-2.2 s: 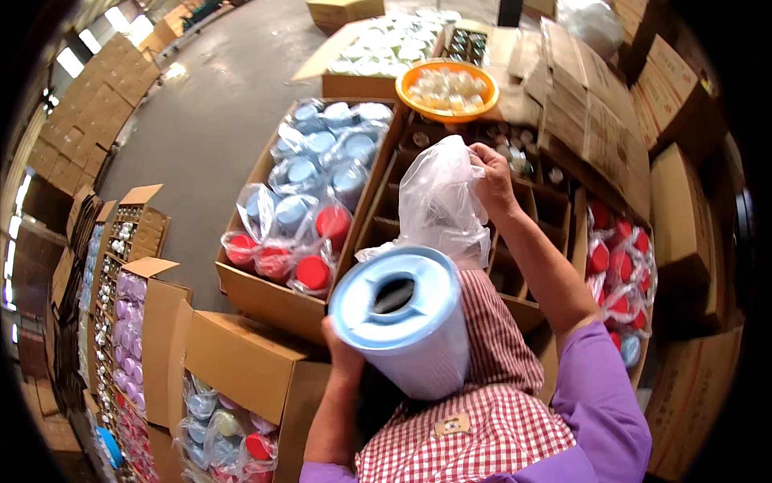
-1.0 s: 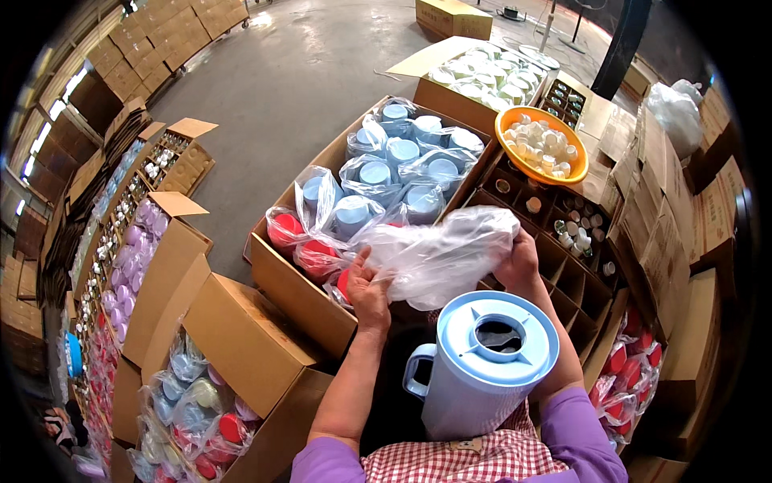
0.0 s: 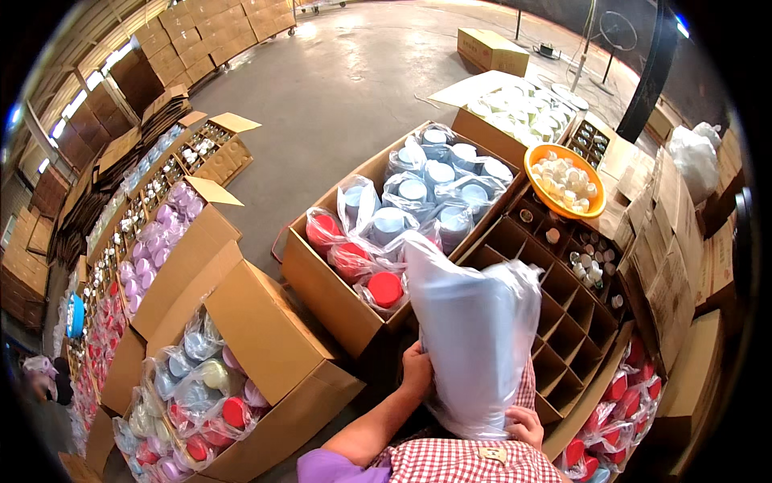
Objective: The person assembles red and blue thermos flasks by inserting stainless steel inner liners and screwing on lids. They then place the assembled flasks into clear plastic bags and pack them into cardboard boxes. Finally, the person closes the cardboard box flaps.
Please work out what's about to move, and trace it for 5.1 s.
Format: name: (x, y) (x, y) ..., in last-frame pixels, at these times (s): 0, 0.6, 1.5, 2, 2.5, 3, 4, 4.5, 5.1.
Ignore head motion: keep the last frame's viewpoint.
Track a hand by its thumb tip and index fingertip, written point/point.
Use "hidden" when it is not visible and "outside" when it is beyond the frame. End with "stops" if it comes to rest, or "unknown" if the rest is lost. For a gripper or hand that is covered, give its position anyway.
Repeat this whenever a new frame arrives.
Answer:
light blue thermos flask: (470, 344) (399, 176) (420, 197) (420, 197) hidden hidden hidden hidden hidden
clear plastic bag: (472, 328) (391, 178) (419, 201) (419, 201) hidden hidden hidden hidden hidden
brown cardboard flask refill box: (531, 326) (531, 326) (531, 326) (531, 327) (607, 301) (405, 168) (372, 189) (383, 193) (396, 189)
cardboard divider grid: (552, 324) (552, 324) (552, 324) (537, 318) (642, 250) hidden hidden hidden hidden
left hand: (439, 345)/(443, 338) (392, 196)/(400, 194) (433, 253)/(434, 244) (439, 310)/(445, 309) (438, 323)/(428, 297) (239, 193)/(236, 170) (205, 204)/(205, 177) (319, 272)/(293, 227) (324, 181)/(311, 180)
right hand: (506, 429)/(506, 424) (418, 160)/(423, 156) (509, 347)/(510, 345) (520, 381)/(519, 379) (639, 387)/(656, 377) (509, 270)/(513, 259) (425, 246)/(415, 244) (501, 223)/(462, 221) (470, 300)/(477, 299)

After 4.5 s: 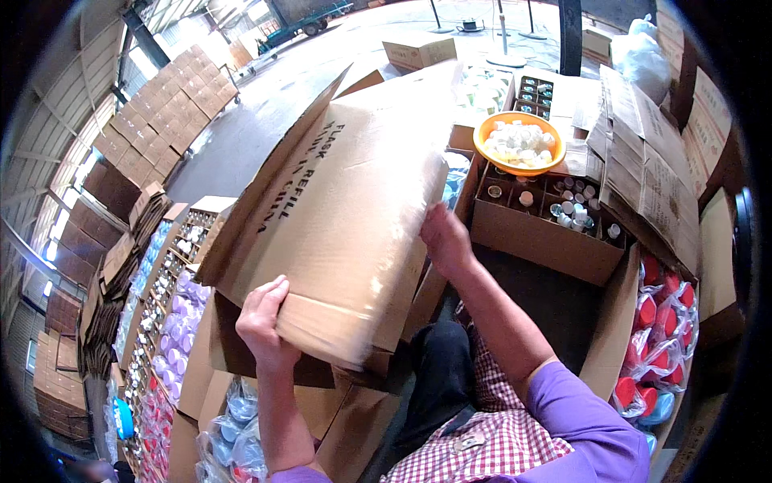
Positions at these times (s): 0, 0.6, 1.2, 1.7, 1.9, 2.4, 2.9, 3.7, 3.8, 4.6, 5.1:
brown cardboard flask refill box: (332, 229) (356, 221) (370, 200) (444, 209) (459, 205) (425, 201) (412, 213) (402, 168) (406, 139) (639, 92) (633, 161)
white foam sheet: hidden (404, 197) (394, 226) (499, 255) (608, 282) outside stops
left hand: (297, 308)/(267, 281) (276, 240)/(272, 241) (273, 234)/(267, 225) (322, 216)/(321, 210) (360, 207)/(354, 201) (334, 197)/(331, 194) (399, 260)/(387, 244) (341, 297)/(325, 304) (350, 275)/(339, 285) (580, 145)/(576, 148) (594, 198)/(591, 211)
right hand: (428, 215)/(400, 227) (461, 289)/(468, 286) (371, 290)/(365, 282) (546, 287)/(544, 284) (646, 377)/(645, 374) (668, 419)/(669, 422) (491, 251)/(494, 253) (444, 184)/(439, 190) (457, 158)/(450, 161) (694, 157)/(697, 165) (673, 252)/(683, 261)

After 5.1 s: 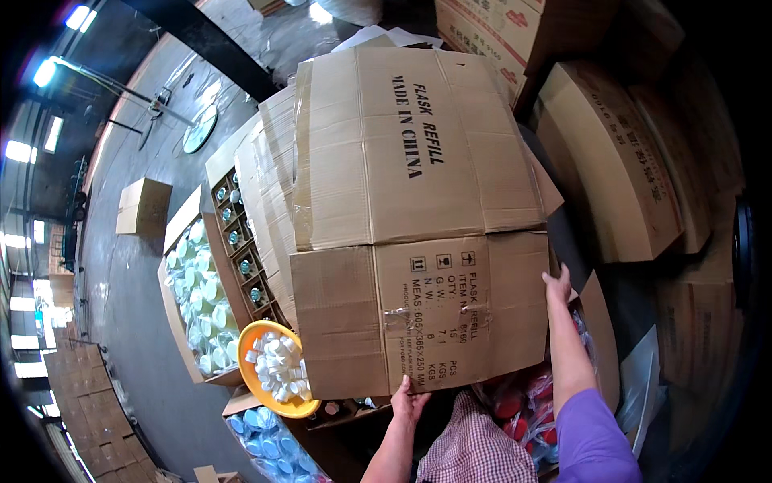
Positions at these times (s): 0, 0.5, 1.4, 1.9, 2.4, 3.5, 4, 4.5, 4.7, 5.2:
brown cardboard flask refill box: (422, 223) (413, 229) (421, 249) (438, 265) (449, 261) (449, 253) (393, 260) (426, 254) (444, 260) (450, 266)
stack of flattened cardboard boxes: (280, 157) (280, 157) (280, 157) (280, 157) (280, 157) (280, 157) (320, 264) (358, 271) (352, 286) (332, 277)
left hand: (408, 378)/(414, 378) (302, 325)/(276, 311) (351, 329)/(313, 317) (376, 369)/(339, 355) (405, 393)/(372, 384) (396, 393)/(389, 395) (335, 343)/(324, 340) (371, 363)/(355, 354) (404, 389)/(387, 379) (400, 390)/(392, 377)
right hand: (542, 275)/(561, 264) (536, 363)/(528, 373) (538, 315)/(531, 320) (553, 340)/(547, 340) (559, 336)/(551, 337) (556, 332)/(548, 333) (513, 324)/(510, 322) (540, 317)/(537, 315) (564, 333)/(558, 330) (551, 347)/(546, 342)

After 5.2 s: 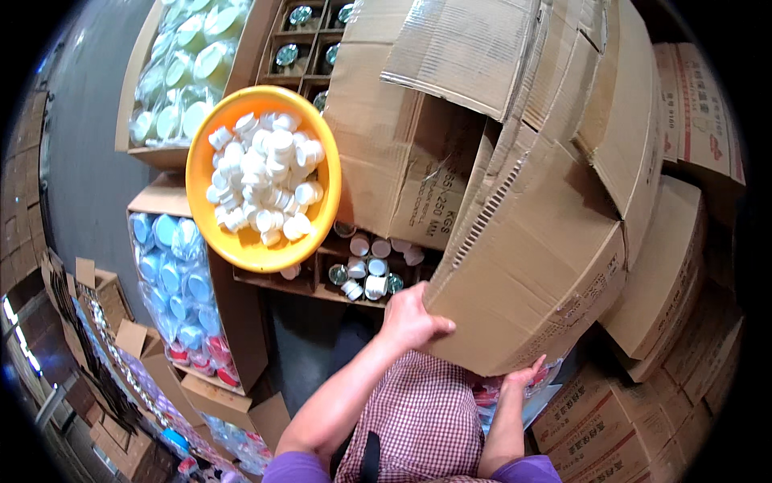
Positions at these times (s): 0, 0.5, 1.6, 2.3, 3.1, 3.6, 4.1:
brown cardboard flask refill box: (555, 217) (514, 158) (482, 132) (523, 157) (511, 167) (651, 184) (723, 208)
stack of flattened cardboard boxes: (501, 121) outside outside (410, 0) (417, 14) hidden hidden
left hand: (448, 323)/(436, 294) (372, 244)/(372, 208) (360, 92)/(356, 90) (390, 218)/(382, 191) (423, 348)/(424, 315) (551, 423)/(604, 396) (585, 459)/(662, 433)
right hand: (545, 353)/(535, 342) (535, 330)/(521, 313) (516, 197)/(511, 187) (564, 254)/(559, 242) (545, 322)/(542, 308) (611, 328)/(605, 297) (669, 342)/(667, 299)

